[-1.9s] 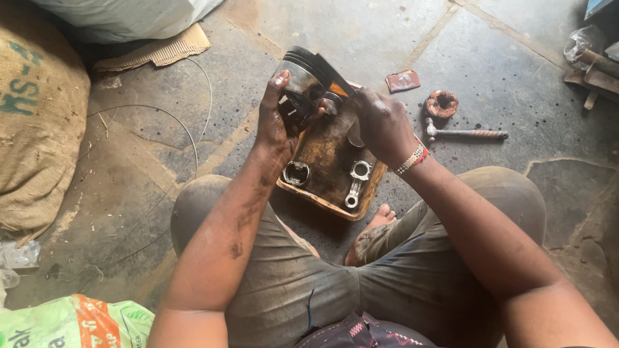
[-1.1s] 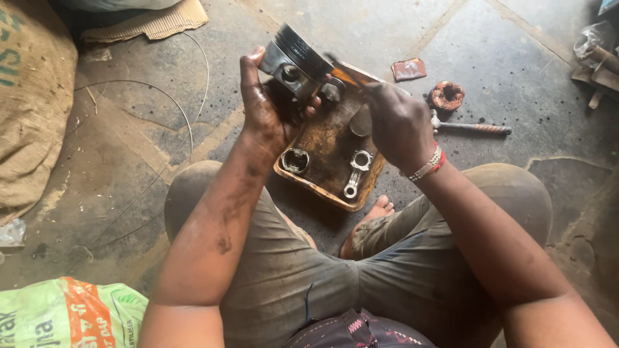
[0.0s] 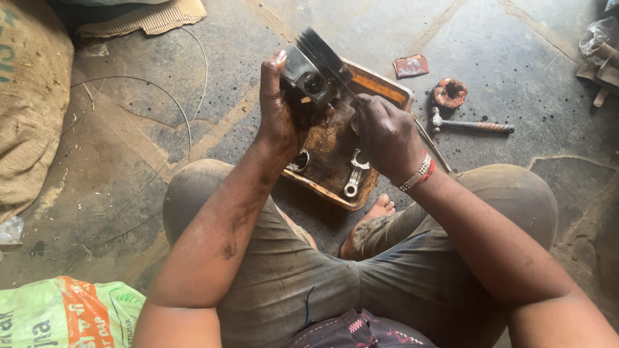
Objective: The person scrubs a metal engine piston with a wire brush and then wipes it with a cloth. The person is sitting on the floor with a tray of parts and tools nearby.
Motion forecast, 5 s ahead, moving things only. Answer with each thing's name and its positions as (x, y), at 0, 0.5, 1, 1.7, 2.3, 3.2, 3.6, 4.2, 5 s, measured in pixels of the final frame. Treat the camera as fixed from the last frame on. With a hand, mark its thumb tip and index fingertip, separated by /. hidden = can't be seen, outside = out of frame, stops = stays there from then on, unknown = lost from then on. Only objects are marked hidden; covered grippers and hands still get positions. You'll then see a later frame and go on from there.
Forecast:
large metal engine piston: (311, 72) (319, 66) (328, 54) (302, 65) (306, 64) (282, 76) (341, 119) (445, 43) (379, 87)
flat metal scraper blade: (340, 83) (360, 87) (367, 71) (350, 60) (348, 73) (331, 70) (375, 56) (511, 12) (419, 38)
left hand: (271, 55)/(322, 66) (310, 77)/(302, 54) (349, 93)/(306, 27) (255, 44)/(316, 58) (271, 45)/(312, 56) (232, 53)/(298, 66) (298, 76)/(354, 94) (339, 111)/(343, 82) (363, 142)/(348, 61)
right hand: (358, 114)/(357, 100) (368, 106)/(362, 96) (368, 95)/(363, 91) (367, 89)/(363, 84) (359, 97)/(352, 92) (346, 98)/(346, 100) (349, 157)/(341, 73) (476, 62)/(462, 29) (396, 106)/(392, 46)

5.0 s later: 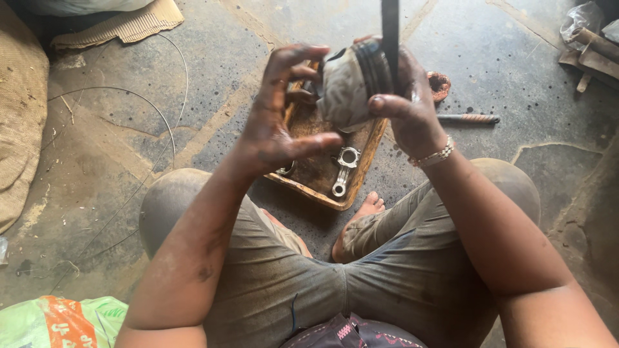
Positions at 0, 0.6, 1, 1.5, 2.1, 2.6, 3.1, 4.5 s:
large metal engine piston: (354, 85) (306, 72) (292, 62) (270, 52) (264, 58) (285, 65) (281, 62) (341, 89)
flat metal scraper blade: (390, 34) (350, 63) (326, 80) (328, 80) (330, 83) (331, 86) (330, 84) (355, 42)
left hand: (339, 142)/(319, 60) (335, 108)/(287, 32) (317, 100)/(265, 33) (281, 76)/(269, 38) (240, 61)/(262, 36) (262, 61)/(290, 50) (256, 60)/(291, 53) (302, 127)/(312, 122)
right hand: (370, 103)/(366, 43) (354, 88)/(355, 64) (350, 101)/(351, 103) (351, 99)/(346, 109) (374, 62)/(374, 90) (352, 98)/(352, 106) (349, 102)/(352, 115) (341, 103)/(363, 59)

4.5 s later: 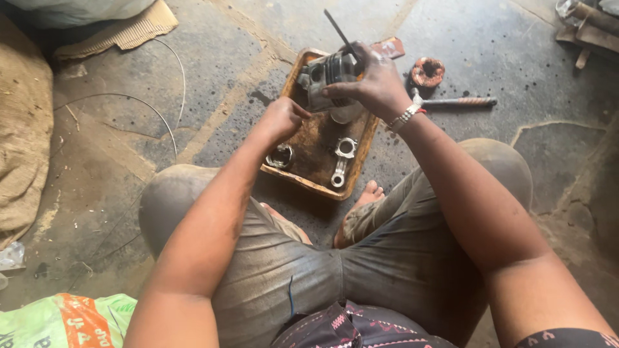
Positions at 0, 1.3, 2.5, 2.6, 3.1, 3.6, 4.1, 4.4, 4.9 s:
large metal engine piston: (330, 81) (335, 87) (287, 57) (279, 57) (270, 52) (294, 62) (281, 59) (280, 63) (280, 66)
flat metal scraper blade: (340, 34) hidden (314, 64) (313, 75) (326, 97) (323, 42) (321, 62) (321, 68) (321, 73)
left hand: (295, 121)/(306, 116) (302, 153)/(302, 144) (311, 82)/(263, 42) (311, 78)/(256, 40) (293, 72)/(239, 48) (311, 77)/(273, 32) (286, 91)/(265, 30) (278, 94)/(271, 30) (275, 98)/(275, 35)
right hand: (330, 95)/(350, 50) (329, 101)/(351, 64) (325, 84)/(329, 87) (326, 95)/(330, 100) (336, 114)/(339, 108) (339, 65)/(333, 62) (349, 72)/(339, 63) (345, 68)/(348, 69) (333, 88)/(333, 98)

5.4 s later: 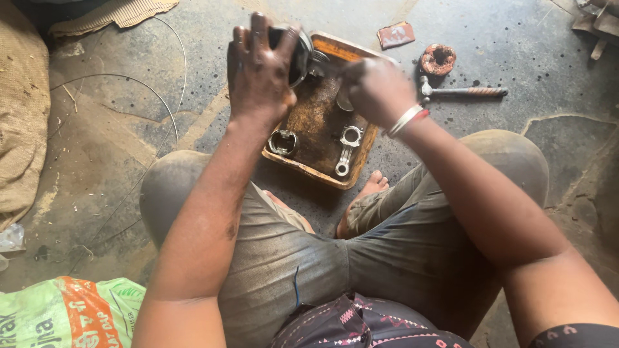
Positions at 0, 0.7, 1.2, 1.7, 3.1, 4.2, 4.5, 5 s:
large metal engine piston: (288, 54) (297, 53) (299, 55) (312, 63) (347, 43) (285, 81) (273, 74) (292, 85)
flat metal scraper blade: (332, 68) (324, 77) (324, 67) (354, 79) (392, 9) (359, 103) (326, 112) (332, 79)
left hand: (277, 81)/(299, 23) (292, 83)/(303, 30) (287, 85)/(287, 22) (288, 88)/(316, 35) (304, 87)/outside (269, 98)/(272, 36) (269, 93)/(260, 31) (273, 68)/(286, 39)
right hand: (353, 75)/(346, 83) (333, 84)/(340, 101) (338, 74)/(343, 97) (368, 92)/(389, 84) (350, 89)/(370, 24) (354, 118)/(375, 107) (337, 115)/(348, 108) (335, 90)/(340, 88)

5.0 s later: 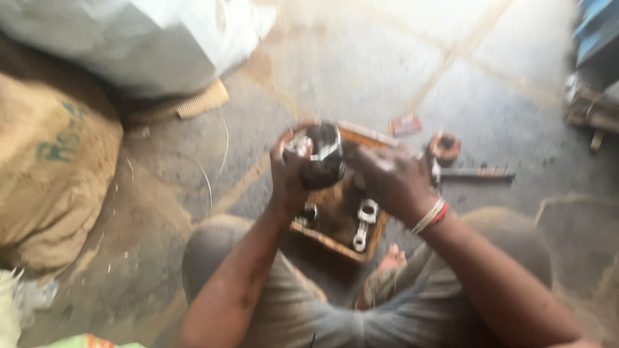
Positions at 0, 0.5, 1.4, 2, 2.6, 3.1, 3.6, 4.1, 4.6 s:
large metal engine piston: (319, 157) (317, 156) (315, 153) (311, 154) (330, 169) (339, 147) (315, 137) (307, 135) (314, 140)
flat metal scraper blade: (350, 153) (345, 152) (346, 150) (342, 154) hidden hidden (354, 135) (345, 142) (345, 140)
left hand: (306, 145)/(316, 124) (296, 144)/(315, 129) (297, 145)/(315, 123) (295, 146)/(314, 122) (306, 170)/(331, 140) (354, 173)/(331, 122) (321, 161)/(307, 113) (320, 154)/(300, 110) (333, 163)/(310, 116)
right hand: (353, 161)/(357, 159) (346, 169)/(356, 170) (358, 157)/(363, 161) (350, 162)/(356, 163) (324, 205)/(335, 145) (349, 160)/(352, 127) (369, 142)/(366, 149) (359, 157)/(357, 149) (357, 155)/(357, 146)

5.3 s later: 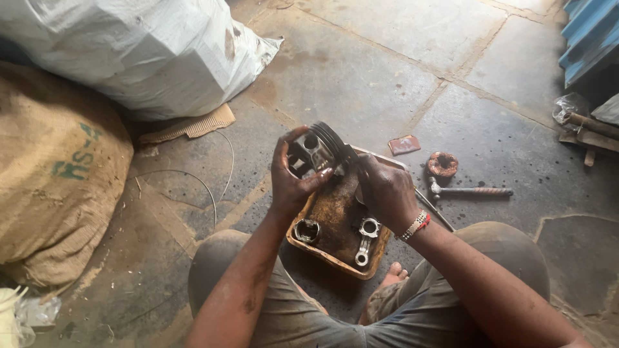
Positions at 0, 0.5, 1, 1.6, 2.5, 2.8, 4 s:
large metal engine piston: (315, 152) (317, 149) (316, 145) (318, 159) (332, 175) (326, 173) (321, 164)
flat metal scraper blade: (349, 156) (353, 157) (353, 158) (358, 165) (375, 150) (371, 158) hidden
left hand: (334, 171)/(308, 130) (332, 168)/(307, 126) (332, 165)/(309, 124) (331, 186)/(316, 134) (326, 205)/(334, 153) (291, 179)/(323, 134) (292, 151)/(324, 138)
right hand: (361, 169)/(360, 165) (362, 170)/(365, 165) (361, 170)/(362, 166) (366, 167)/(367, 166) (367, 171)/(363, 153) (373, 163)/(365, 161) (354, 176)/(361, 184)

